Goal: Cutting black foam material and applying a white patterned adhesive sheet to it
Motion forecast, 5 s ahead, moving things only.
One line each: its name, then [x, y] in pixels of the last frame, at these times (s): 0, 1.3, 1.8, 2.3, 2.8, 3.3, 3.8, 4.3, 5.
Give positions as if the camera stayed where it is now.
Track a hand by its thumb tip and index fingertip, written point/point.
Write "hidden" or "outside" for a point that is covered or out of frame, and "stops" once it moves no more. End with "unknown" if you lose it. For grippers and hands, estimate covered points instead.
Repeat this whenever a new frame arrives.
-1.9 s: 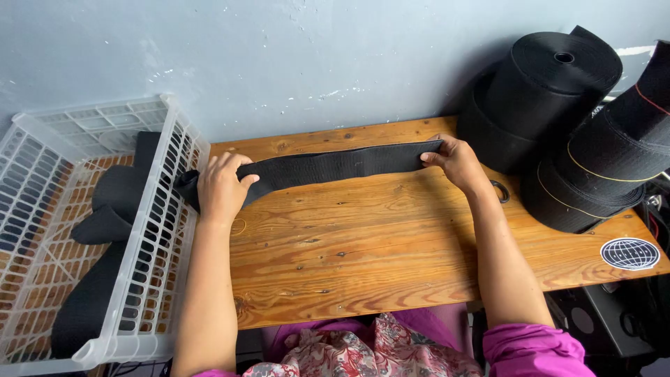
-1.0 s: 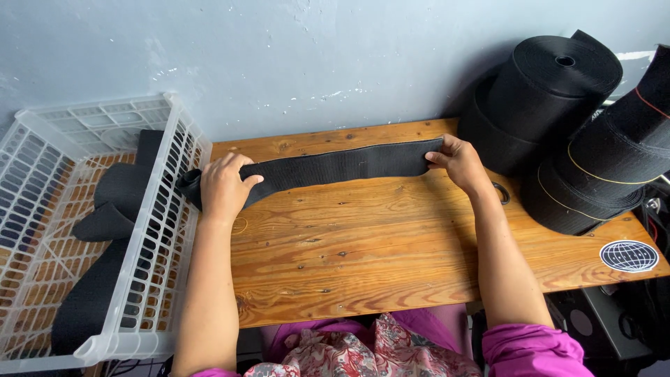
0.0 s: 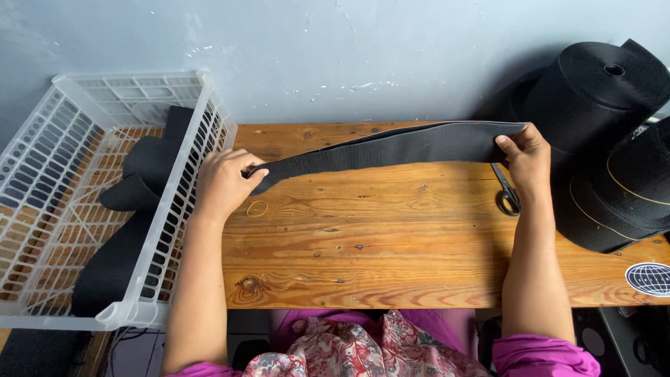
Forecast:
white patterned adhesive sheet: hidden [370, 187] [392, 174] [403, 172] stops
small black foam roll: hidden [251, 207] [281, 225] [285, 230] [288, 269] [287, 267] [289, 260] [291, 249] [292, 249]
left hand: [264, 171]/[260, 169] [287, 235]/[287, 234] [328, 242]/[324, 244] [346, 257]/[328, 249] [305, 252]/[300, 230] [308, 241]/[304, 212] [308, 229]/[303, 210] [309, 215]/[306, 213] [308, 217]/[304, 214]
right hand: [498, 139]/[507, 138] [480, 162]/[463, 160] [406, 178]/[407, 158] [341, 234]/[344, 202] [333, 234]/[336, 203] [334, 233]/[336, 202] [334, 234]/[336, 204] [332, 233]/[336, 203] [430, 200]/[435, 186]

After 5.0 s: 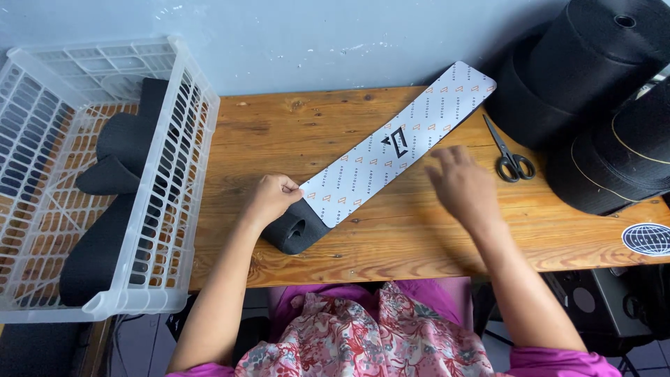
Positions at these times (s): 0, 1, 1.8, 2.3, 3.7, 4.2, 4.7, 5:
black-handled scissors: [506, 154] [472, 208] [350, 269] [346, 254] [349, 254] stops
right hand: [428, 171]/[434, 156] [489, 234]/[470, 235] [362, 278]/[367, 304] [352, 264]/[364, 289] [356, 266]/[368, 286] [362, 258]/[371, 281] stops

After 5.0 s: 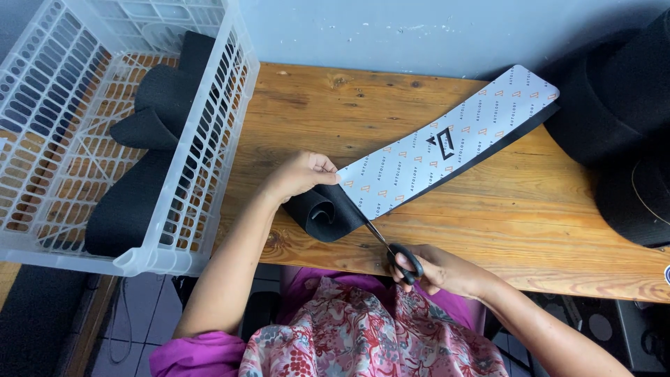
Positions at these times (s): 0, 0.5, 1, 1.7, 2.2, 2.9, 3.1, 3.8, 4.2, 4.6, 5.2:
left hand: [342, 182]/[339, 176] [341, 182]/[340, 176] [341, 182]/[340, 177] [343, 183]/[342, 178] [343, 182]/[344, 177] [344, 183]/[344, 180] [343, 183]/[342, 180] [345, 182]/[344, 180] [343, 180]/[341, 180] [346, 180]/[344, 181] [337, 188]/[338, 192]
right hand: [392, 253]/[398, 278] [392, 255]/[396, 280] [392, 258]/[398, 281] [390, 252]/[396, 273] [393, 252]/[402, 274] [385, 250]/[392, 272] [383, 252]/[391, 273] [383, 246]/[387, 270] stops

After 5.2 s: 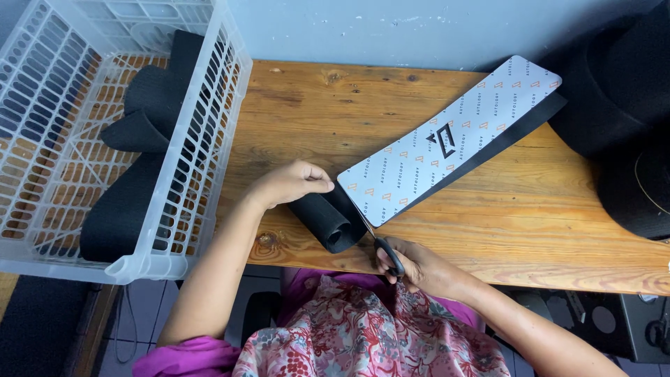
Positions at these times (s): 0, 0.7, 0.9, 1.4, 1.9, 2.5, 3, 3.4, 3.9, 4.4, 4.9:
black-handled scissors: [375, 238] [372, 230] [369, 227] [368, 222] [370, 224] [372, 224] [372, 223] [370, 223] [371, 223] [369, 219] [375, 231]
right hand: [378, 249]/[384, 269] [375, 243]/[381, 264] [374, 237]/[379, 259] [370, 235]/[375, 257] [370, 238]/[378, 257] [374, 240]/[379, 256] [375, 234]/[380, 254] [372, 234]/[378, 255] [372, 235]/[377, 257] [369, 231]/[377, 253] [375, 250]/[381, 265]

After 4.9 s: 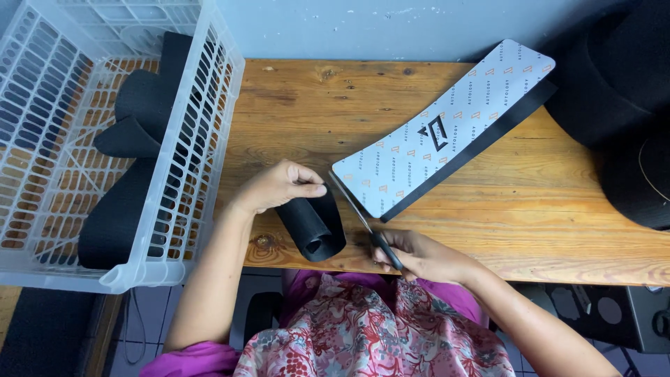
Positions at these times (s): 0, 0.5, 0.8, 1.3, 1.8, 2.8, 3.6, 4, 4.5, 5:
white patterned adhesive sheet: [437, 133] [437, 133] [437, 133] [437, 133] [436, 132] [394, 116] [406, 159] [402, 145] [396, 138] [385, 135]
long black foam strip: [462, 158] [462, 158] [462, 158] [462, 158] [486, 137] [377, 106] [391, 128] [375, 121] [400, 119] [389, 105]
small black foam roll: [310, 226] [287, 143] [274, 96] [269, 71] stops
black-handled scissors: [371, 231] [519, 213] [572, 194] [564, 173] [576, 187] stops
left hand: [325, 194]/[326, 193] [288, 110]/[289, 110] [252, 69]/[246, 66] [327, 113]/[319, 113] [360, 182]/[365, 130] [298, 152]/[299, 133] [291, 140]/[286, 123] [301, 132]/[297, 129] [272, 122]/[267, 118] [263, 119]/[259, 119]
right hand: [373, 250]/[380, 264] [524, 239]/[527, 235] [552, 214]/[580, 210] [541, 180]/[549, 173] [445, 177]/[434, 154] [386, 117]/[395, 106] [398, 151]/[402, 138] [391, 138]/[392, 127] [447, 159]/[449, 127] [462, 159]/[478, 148]

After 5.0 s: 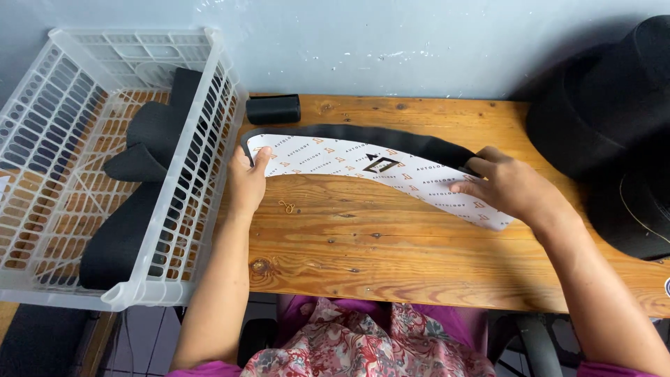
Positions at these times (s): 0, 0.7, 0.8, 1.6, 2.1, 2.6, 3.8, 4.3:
white patterned adhesive sheet: [381, 165] [387, 183] [388, 184] [392, 176] [381, 197] [372, 197] [368, 194] [359, 191]
long black foam strip: [385, 137] [398, 158] [399, 157] [401, 152] [393, 166] [382, 168] [370, 170] [393, 208]
left hand: [267, 148]/[263, 148] [276, 151]/[271, 151] [276, 150]/[272, 149] [273, 151]/[271, 153] [274, 153]/[271, 155] [266, 159]/[258, 149] [424, 236]/[431, 197] [400, 196]/[403, 181]
right hand: [454, 189]/[470, 178] [474, 170]/[494, 195] [467, 169]/[493, 197] [491, 204]/[509, 202] [496, 215]/[512, 224] [460, 200]/[475, 208] [452, 188]/[453, 201] [477, 179]/[456, 179]

